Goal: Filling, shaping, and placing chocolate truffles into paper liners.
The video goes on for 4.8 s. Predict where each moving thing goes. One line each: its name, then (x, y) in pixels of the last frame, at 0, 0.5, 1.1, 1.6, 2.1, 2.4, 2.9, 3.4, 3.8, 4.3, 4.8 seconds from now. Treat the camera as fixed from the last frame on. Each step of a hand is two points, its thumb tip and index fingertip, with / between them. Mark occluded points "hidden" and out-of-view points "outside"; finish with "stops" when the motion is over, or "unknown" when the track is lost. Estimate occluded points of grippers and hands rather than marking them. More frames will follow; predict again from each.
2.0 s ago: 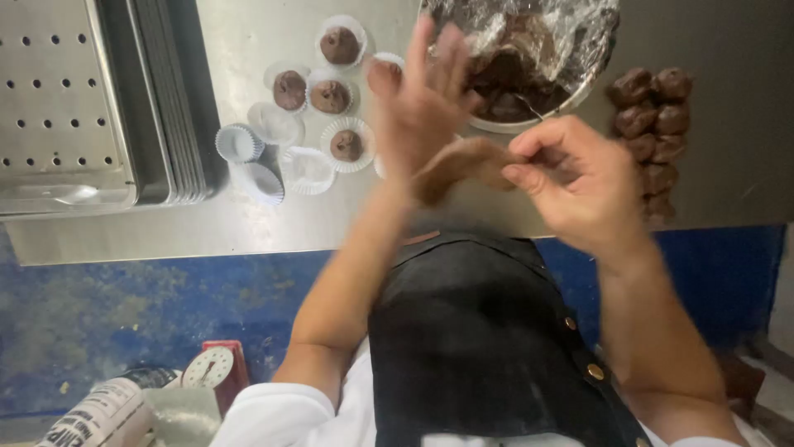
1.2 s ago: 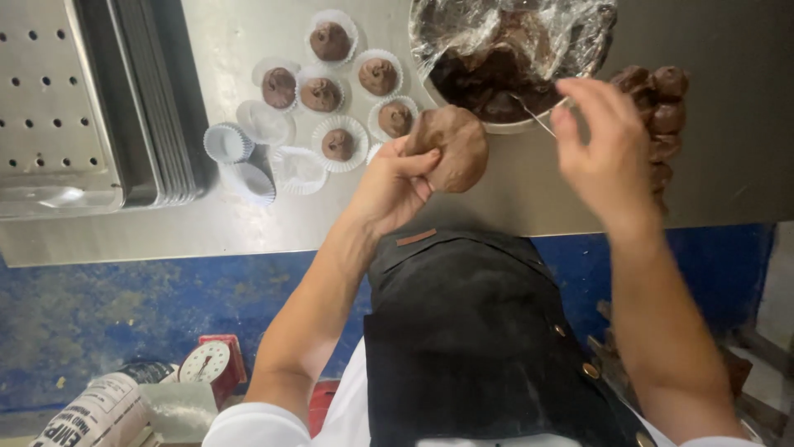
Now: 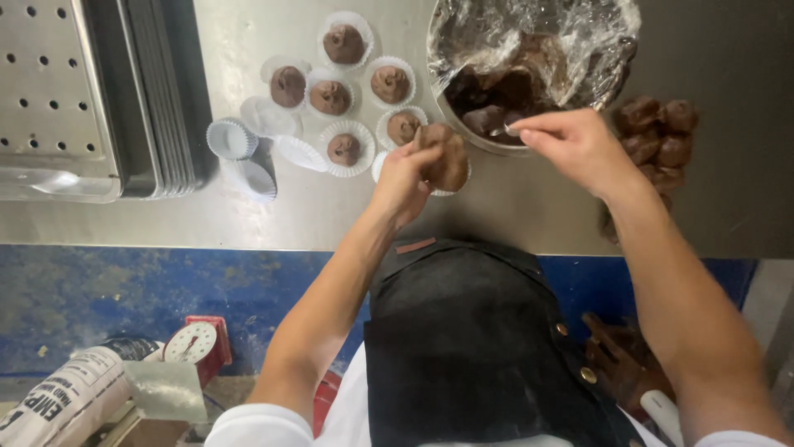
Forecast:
chocolate dough piece: (443, 158) (458, 122) (424, 136) (434, 130) (466, 147) (473, 155) (466, 169) (463, 150) (467, 156) (457, 160) (440, 165)
metal spoon: (502, 129) (486, 130) (517, 117) hidden hidden hidden (545, 150) stops
left hand: (436, 147)/(447, 130) (421, 108)/(450, 99) (402, 119)/(418, 103) (419, 125)/(427, 102) (465, 152)/(473, 120) (471, 155)/(481, 128) (464, 166)/(479, 145) (451, 148)/(457, 115) (451, 152)/(462, 125) (432, 145)/(451, 104) (396, 167)/(449, 136)
right hand: (525, 134)/(515, 126) (514, 158)/(505, 129) (534, 135)/(529, 123) (491, 146)/(490, 131) (494, 155)/(496, 137) (495, 159)/(504, 139) (485, 176)/(489, 165) (478, 166)/(488, 144) (473, 168)/(481, 156) (471, 169)/(477, 141) (464, 179)/(466, 163)

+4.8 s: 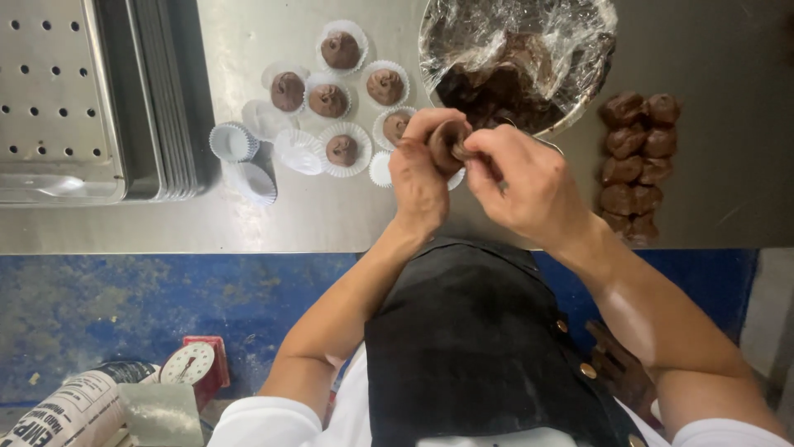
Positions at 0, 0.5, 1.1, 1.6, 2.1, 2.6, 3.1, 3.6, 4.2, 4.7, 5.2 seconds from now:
chocolate dough piece: (449, 144) (457, 149) (459, 145) (454, 139) (455, 148) (388, 176) (296, 157) (275, 181) (287, 188) (315, 167) (314, 175)
chocolate dough piece: (615, 225) (615, 225) (615, 225) (615, 225) (615, 225) (615, 225) (615, 225) (615, 225) (615, 225) (629, 226) (580, 256)
white paper liner: (299, 150) (299, 150) (299, 150) (299, 150) (299, 150) (299, 150) (299, 150) (283, 182) (297, 186) (317, 170) (316, 178)
left hand: (407, 144)/(457, 118) (412, 117)/(469, 112) (419, 114)/(475, 119) (403, 111)/(461, 109) (417, 122)/(464, 113) (352, 155)/(396, 140) (264, 203)/(290, 189) (207, 194)/(245, 173) (317, 220)/(302, 189) (343, 185)/(326, 160) (394, 180)/(372, 146)
right hand: (473, 158)/(475, 140) (477, 154)/(482, 137) (478, 144)/(486, 123) (478, 141)/(484, 128) (477, 157)/(481, 144) (392, 201)/(382, 154) (305, 168)/(286, 147) (290, 196)/(270, 173) (413, 237)/(417, 203) (618, 233)/(634, 225) (585, 257)/(586, 245)

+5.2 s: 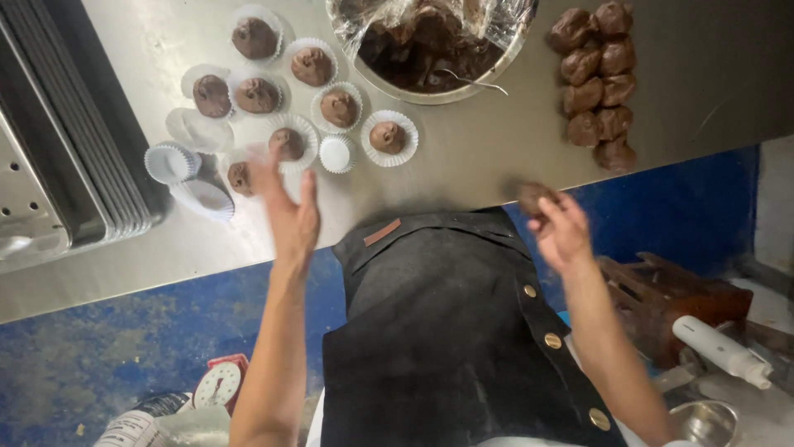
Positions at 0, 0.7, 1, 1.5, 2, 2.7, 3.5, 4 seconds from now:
chocolate dough piece: (536, 200) (349, 217) (360, 196) (376, 167) (365, 171) (365, 123) (357, 89) (311, 121)
metal spoon: (471, 82) (471, 82) (471, 82) (471, 82) (471, 82) (440, 86) (398, 99) (424, 85)
left hand: (309, 172)/(277, 143) (342, 110)/(382, 65) (315, 94)/(373, 28) (397, 164)/(432, 145) (367, 165)/(375, 163) (387, 131)/(382, 116) (342, 89)/(367, 73) (302, 105)/(328, 94)
right hand: (544, 199)/(544, 185) (351, 75)/outside (310, 146)/(332, 26) (419, 143)/(416, 122) (451, 111)/(433, 84) (447, 88)/(456, 93) (436, 123)/(414, 96) (445, 89)/(433, 85)

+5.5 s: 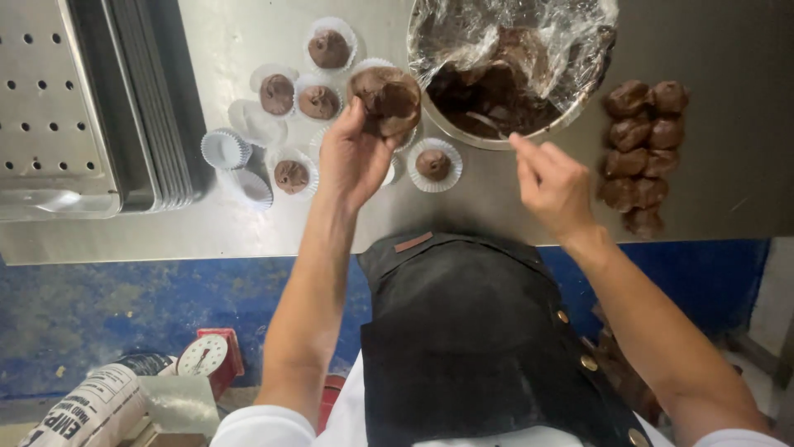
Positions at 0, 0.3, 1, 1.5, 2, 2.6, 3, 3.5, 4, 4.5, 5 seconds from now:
chocolate dough piece: (386, 102) (402, 110) (436, 122) (449, 138) (459, 147) (452, 154) (450, 147) (442, 157) (433, 151) (443, 161) (446, 145)
metal spoon: (494, 127) (520, 105) (510, 118) (503, 127) stops
left hand: (356, 95)/(380, 78) (384, 108)/(395, 84) (446, 132)/(444, 92) (458, 144)/(459, 110) (464, 149)/(470, 125) (445, 161)/(451, 99) (444, 143)/(449, 112) (417, 120)/(445, 115) (377, 164)/(431, 113) (393, 142)/(453, 136) (388, 122)/(454, 116)
right hand: (520, 159)/(513, 136) (533, 126)/(529, 111) (469, 146)/(466, 129) (484, 145)/(488, 140) (483, 154)/(486, 129) (472, 163)/(475, 154) (463, 160)/(468, 147) (457, 166)/(454, 141) (464, 158)/(456, 140) (468, 169)/(463, 138) (471, 146)/(477, 138)

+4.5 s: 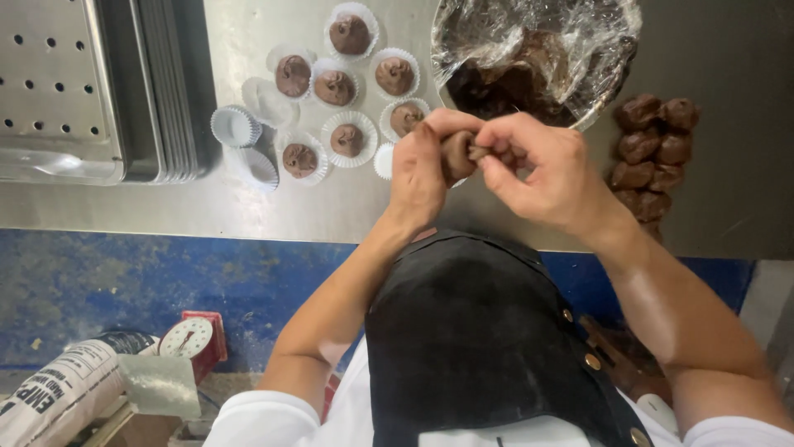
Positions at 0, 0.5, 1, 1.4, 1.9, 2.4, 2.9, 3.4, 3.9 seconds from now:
chocolate dough piece: (460, 153) (461, 139) (460, 146) (455, 152) (446, 163) (378, 179) (326, 134) (402, 163) (336, 187)
white paper liner: (269, 102) (269, 102) (269, 102) (269, 102) (269, 102) (269, 102) (290, 103) (354, 180) (346, 182)
left hand: (414, 129)/(469, 129) (406, 112)/(470, 110) (407, 105)/(481, 114) (420, 108)/(480, 124) (416, 127)/(459, 115) (344, 151)/(394, 139) (259, 119)/(285, 123) (306, 182)/(331, 197) (292, 182)/(320, 183)
right hand: (484, 162)/(481, 131) (486, 140)/(492, 133) (478, 145)/(484, 131) (474, 153)/(478, 143) (465, 169)/(463, 156) (380, 203)/(359, 157) (321, 151)/(318, 115) (395, 173)/(404, 144) (343, 199)/(329, 180)

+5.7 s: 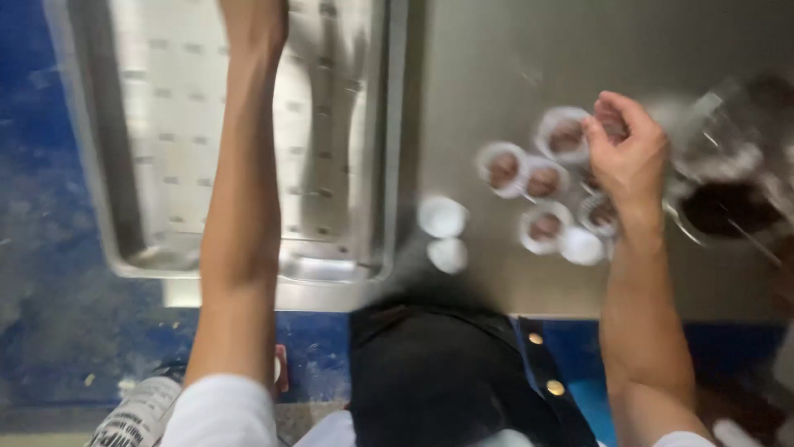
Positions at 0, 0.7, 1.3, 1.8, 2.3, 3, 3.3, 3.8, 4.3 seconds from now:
chocolate truffle in paper liner: (566, 134) (545, 114) (336, 12) (336, 12) (336, 12) hidden hidden hidden hidden
chocolate truffle in paper liner: (502, 169) (484, 183) (254, 26) outside hidden hidden hidden hidden hidden
chocolate truffle in paper liner: (542, 181) (542, 181) (542, 181) (547, 164) (500, 147) (355, 122) stops
chocolate truffle in paper liner: (593, 181) (593, 181) (593, 181) (603, 158) (583, 120) (361, 58) stops
chocolate truffle in paper liner: (603, 215) (603, 215) (603, 215) (603, 215) (603, 215) (603, 215) (603, 215) (619, 179) (346, 185)
chocolate truffle in paper liner: (642, 250) (642, 250) (642, 250) (642, 250) (642, 250) (642, 250) (642, 250) (663, 227) (427, 139)
right hand: (586, 125)/(600, 97) (527, 121)/(536, 98) (355, 78)/(359, 22) (609, 174)/(623, 144) (573, 134)/(583, 106) (538, 138)/(552, 97) (679, 231)/(698, 205) (641, 230)/(660, 212) (424, 157)/(425, 111)

